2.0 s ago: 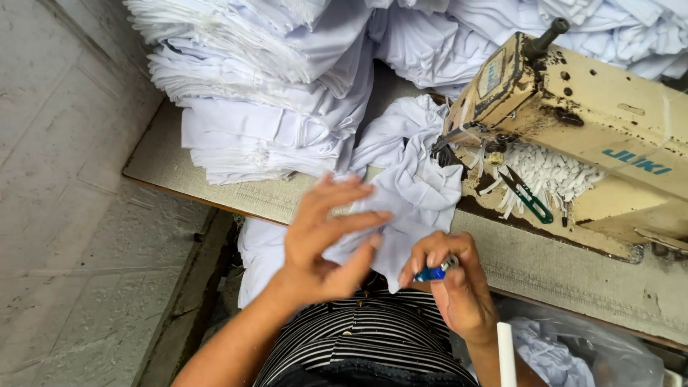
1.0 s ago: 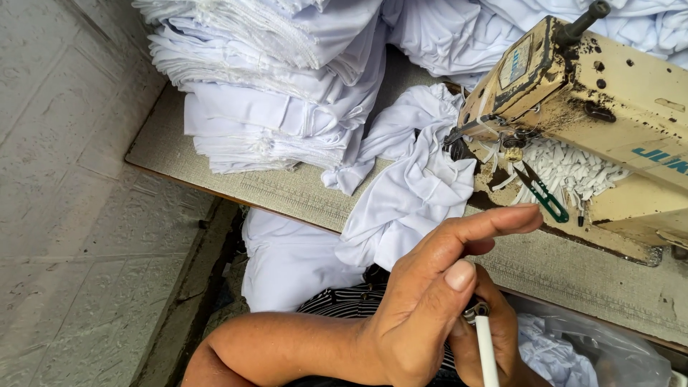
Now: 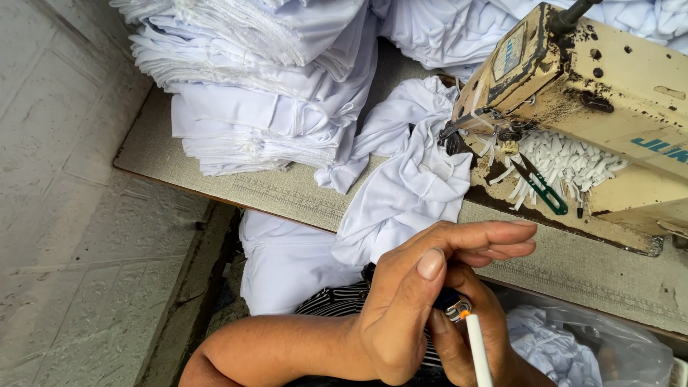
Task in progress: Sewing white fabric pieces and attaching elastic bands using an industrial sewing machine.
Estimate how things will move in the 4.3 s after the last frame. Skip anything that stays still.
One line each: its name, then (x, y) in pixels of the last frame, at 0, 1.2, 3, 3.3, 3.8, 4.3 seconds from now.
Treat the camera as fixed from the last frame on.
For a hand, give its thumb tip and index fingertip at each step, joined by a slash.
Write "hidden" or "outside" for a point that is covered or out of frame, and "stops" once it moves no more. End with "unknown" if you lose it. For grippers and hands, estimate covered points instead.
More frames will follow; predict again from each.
blue lighter: (451, 304) (307, 156) hidden hidden hidden hidden
white fabric piece: (397, 116) (397, 116) (433, 100) (488, 117) (558, 354) hidden
left hand: (434, 257)/(510, 228) (290, 128)/(308, 109) (391, 133)/(406, 106) (446, 182)/(458, 162) (461, 302)/(490, 296) (372, 191)/(377, 177)
right hand: (434, 314)/(419, 278) (301, 180)/(295, 183) (567, 366)/(581, 373) (518, 315)/(531, 266) (547, 366)/(560, 327) (569, 357)/(561, 334)

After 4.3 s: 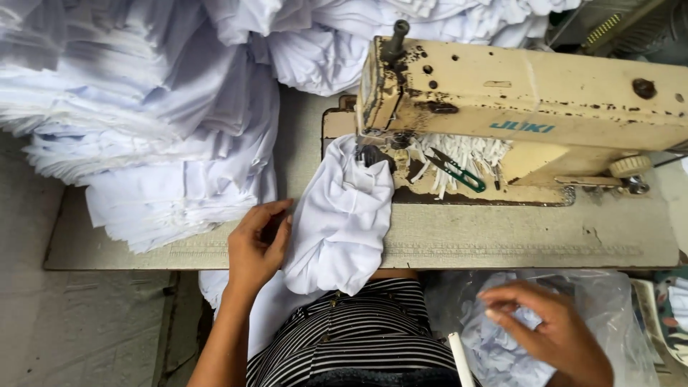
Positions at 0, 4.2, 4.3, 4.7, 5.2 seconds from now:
white cigarette: (460, 360) hidden (527, 352) (618, 224) (604, 205)
left hand: (287, 221)/(289, 206) (305, 224)/(301, 220) (306, 224)/(301, 219) (307, 226)/(304, 212) (320, 230)/(322, 214)

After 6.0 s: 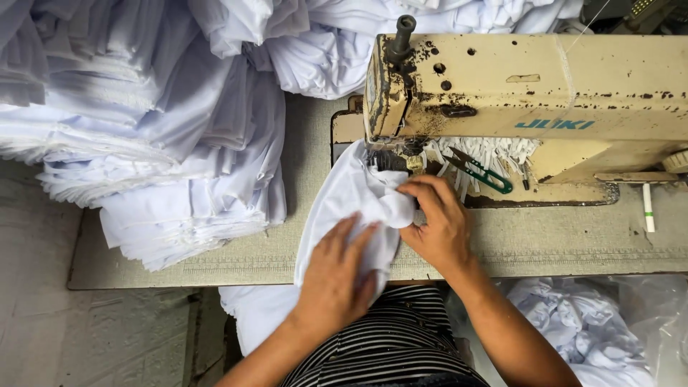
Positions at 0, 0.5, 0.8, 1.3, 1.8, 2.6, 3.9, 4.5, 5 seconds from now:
white fabric piece: (353, 210) (298, 229) (306, 226) (303, 245) (306, 221) (321, 190) (308, 227) (319, 200) (331, 191)
left hand: (374, 270)/(363, 225) (354, 206)/(360, 188) (372, 269)/(368, 269) (365, 302)/(389, 263) (359, 221)/(377, 208) (326, 196)/(326, 178) (383, 271)/(350, 273) (354, 195)/(363, 182) (335, 201)/(332, 189)
right hand: (393, 213)/(404, 186) (356, 280)/(362, 265) (391, 260)/(384, 265) (390, 268)/(377, 249) (377, 267)/(365, 260) (370, 200)/(359, 177) (383, 271)/(380, 265) (377, 220)/(366, 217) (368, 212)/(358, 194)

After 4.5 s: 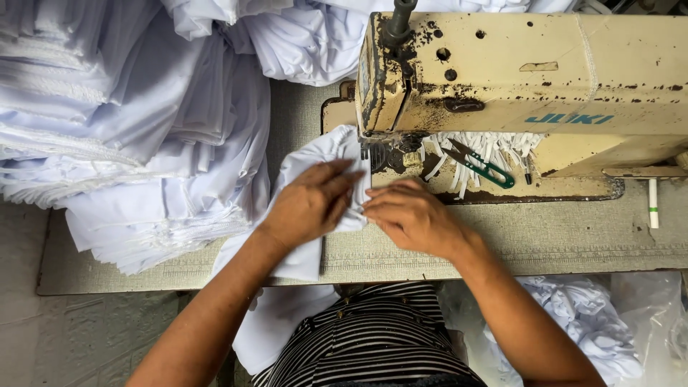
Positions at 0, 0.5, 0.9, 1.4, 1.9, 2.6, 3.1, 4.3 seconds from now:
white fabric piece: (312, 199) (324, 189) (326, 225) (307, 231) (315, 213) (321, 190) (326, 227) (317, 179)
left hand: (349, 194)/(360, 179) (330, 201)/(326, 188) (367, 211)/(358, 197) (370, 293)/(388, 275) (343, 207)/(380, 182) (335, 200)/(343, 196) (386, 319)/(362, 315) (337, 216)/(341, 219)
right hand: (374, 219)/(363, 217) (364, 211)/(354, 192) (359, 285)/(359, 274) (394, 276)/(382, 253) (371, 279)/(365, 269) (375, 196)/(364, 191) (382, 288)/(378, 266) (369, 203)/(360, 201)

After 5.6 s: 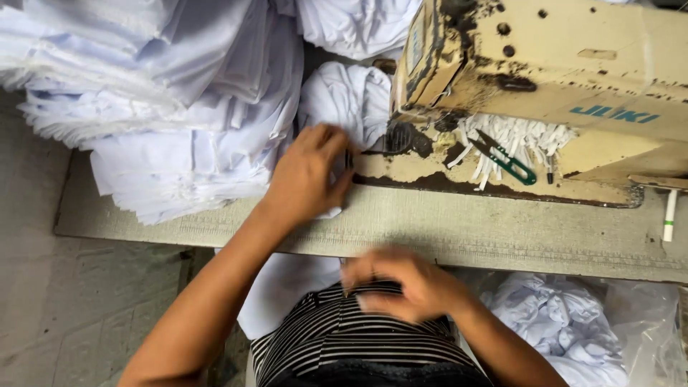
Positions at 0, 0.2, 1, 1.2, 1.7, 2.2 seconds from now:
white fabric piece: (342, 110) (339, 116) (327, 137) stops
white fabric piece: (282, 288) (282, 288) (269, 278) (278, 287) (305, 325) (256, 304)
left hand: (347, 169)/(352, 153) (314, 197)/(331, 170) (313, 262)/(314, 264) (218, 263)/(232, 269) outside (178, 330)/(184, 285)
right hand: (363, 298)/(355, 277) (352, 291)/(354, 286) (305, 279)/(319, 269) (340, 258)/(353, 258) (322, 301)/(311, 281) (385, 310)/(371, 287)

